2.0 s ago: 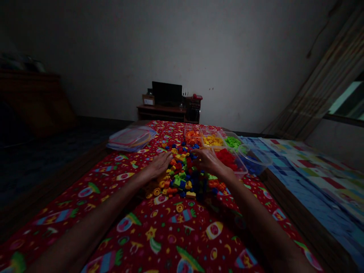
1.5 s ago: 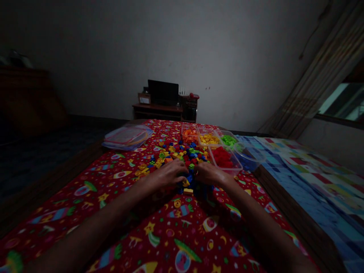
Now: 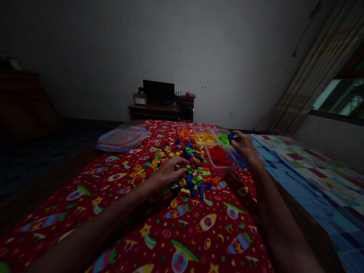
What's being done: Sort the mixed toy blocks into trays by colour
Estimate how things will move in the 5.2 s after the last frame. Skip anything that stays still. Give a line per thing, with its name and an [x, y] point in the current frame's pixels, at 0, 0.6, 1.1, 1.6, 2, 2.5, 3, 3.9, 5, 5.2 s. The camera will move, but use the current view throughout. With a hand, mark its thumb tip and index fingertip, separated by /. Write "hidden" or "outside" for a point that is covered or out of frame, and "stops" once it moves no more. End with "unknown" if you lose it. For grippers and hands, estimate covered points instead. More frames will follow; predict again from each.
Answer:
blue toy block: hidden hidden [175, 163] [185, 158] [234, 136] hidden hidden hidden hidden hidden
red toy block: hidden hidden hidden hidden hidden hidden hidden [185, 156] [191, 159] [192, 160]
left hand: [187, 170]/[189, 166] [177, 175]/[185, 172] [171, 162]/[175, 161] [179, 164]/[178, 168] [184, 169]/[186, 166] [194, 188]/[197, 188] [178, 168]/[177, 167] [168, 159]/[170, 155] stops
right hand: [231, 142]/[228, 135] [210, 155]/[204, 154] [188, 177]/[184, 175] [185, 164]/[183, 158] [231, 139]/[233, 133] [213, 154]/[210, 153] [189, 167]/[178, 162] [189, 160]/[189, 162] unknown

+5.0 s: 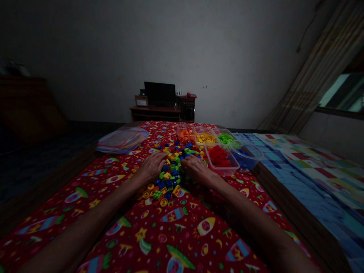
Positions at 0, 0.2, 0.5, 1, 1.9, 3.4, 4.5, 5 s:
red toy block: [189, 160] [190, 161] [217, 149] hidden hidden hidden hidden hidden
left hand: [165, 161]/[169, 156] [165, 161]/[169, 156] [164, 158]/[169, 156] [220, 197]/[222, 195] [192, 179]/[191, 176] [164, 141]/[169, 142] [167, 147]/[171, 148] [154, 152]/[156, 152]

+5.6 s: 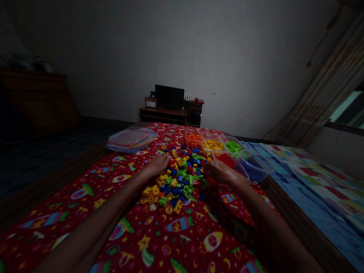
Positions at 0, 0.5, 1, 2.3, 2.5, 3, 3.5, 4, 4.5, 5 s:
left hand: [170, 157]/[169, 161] [169, 158]/[169, 162] [169, 158]/[169, 162] [170, 158]/[173, 156] [170, 159]/[174, 155] [169, 165]/[173, 163] [183, 159]/[183, 162] [184, 156]/[183, 163] [175, 159]/[176, 159] [153, 172]/[153, 171]
right hand: [211, 172]/[206, 172] [206, 179]/[206, 179] [209, 179]/[207, 178] unknown

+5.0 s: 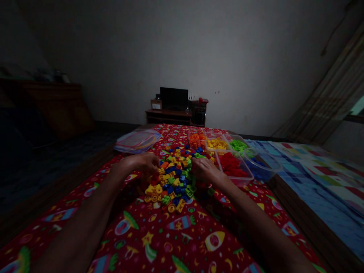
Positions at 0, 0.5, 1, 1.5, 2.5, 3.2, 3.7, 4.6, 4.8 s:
red toy block: hidden [159, 166] [187, 158] hidden hidden hidden hidden hidden hidden
left hand: [157, 171]/[157, 171] [163, 165]/[165, 161] [186, 158]/[185, 157] [171, 157]/[170, 157] [174, 162]/[175, 155] [180, 161]/[180, 157] [181, 160]/[181, 157] [167, 151]/[169, 150] [164, 153]/[166, 152]
right hand: [196, 169]/[192, 164] [193, 168]/[190, 165] [188, 165]/[185, 157] [227, 152]/[229, 150] [185, 171]/[183, 173] [188, 166]/[184, 162] [187, 168]/[186, 165] [197, 132]/[197, 133] [194, 128]/[194, 125]

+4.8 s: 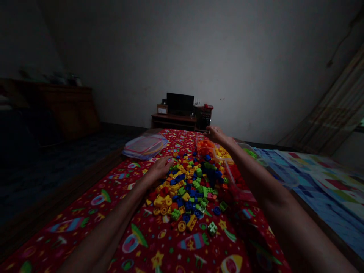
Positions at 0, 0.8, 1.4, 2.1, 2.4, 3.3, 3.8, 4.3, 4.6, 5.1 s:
long green toy block: hidden hidden hidden hidden hidden hidden hidden [213, 157] [208, 163] [215, 158]
left hand: [173, 160]/[173, 159] [187, 169]/[186, 169] [186, 171]/[190, 169] [201, 171]/[200, 161] [199, 173]/[197, 170] [175, 161]/[177, 158] [167, 165]/[168, 166] stops
right hand: [203, 135]/[203, 133] [208, 170]/[199, 165] [202, 174]/[200, 169] [205, 165]/[204, 162] [203, 168]/[201, 165] [250, 145]/[250, 142] [211, 167]/[209, 169] [217, 162]/[215, 163] [216, 170]/[212, 166] [216, 165]/[219, 167]

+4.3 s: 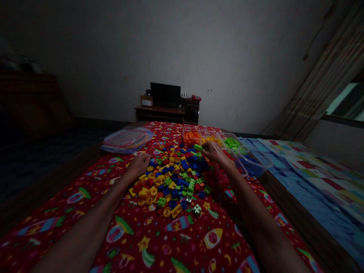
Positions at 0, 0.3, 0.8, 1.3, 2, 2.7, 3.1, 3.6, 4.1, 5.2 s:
long green toy block: [198, 147] [194, 154] [200, 148] [231, 127] hidden hidden hidden hidden hidden hidden
left hand: [150, 158]/[152, 161] [149, 158]/[152, 160] [150, 158]/[152, 160] [150, 158]/[153, 160] [151, 156]/[154, 159] [167, 161]/[167, 158] [171, 163]/[172, 160] [156, 169]/[159, 167] [156, 170]/[164, 164] [168, 168]/[169, 167]
right hand: [202, 151]/[200, 153] [201, 159]/[198, 156] [201, 154]/[204, 156] [230, 130]/[233, 130] [192, 157]/[191, 158] [183, 170]/[181, 169] [197, 158]/[192, 156] [186, 170]/[181, 171] [186, 170]/[180, 166] [210, 138]/[208, 140]

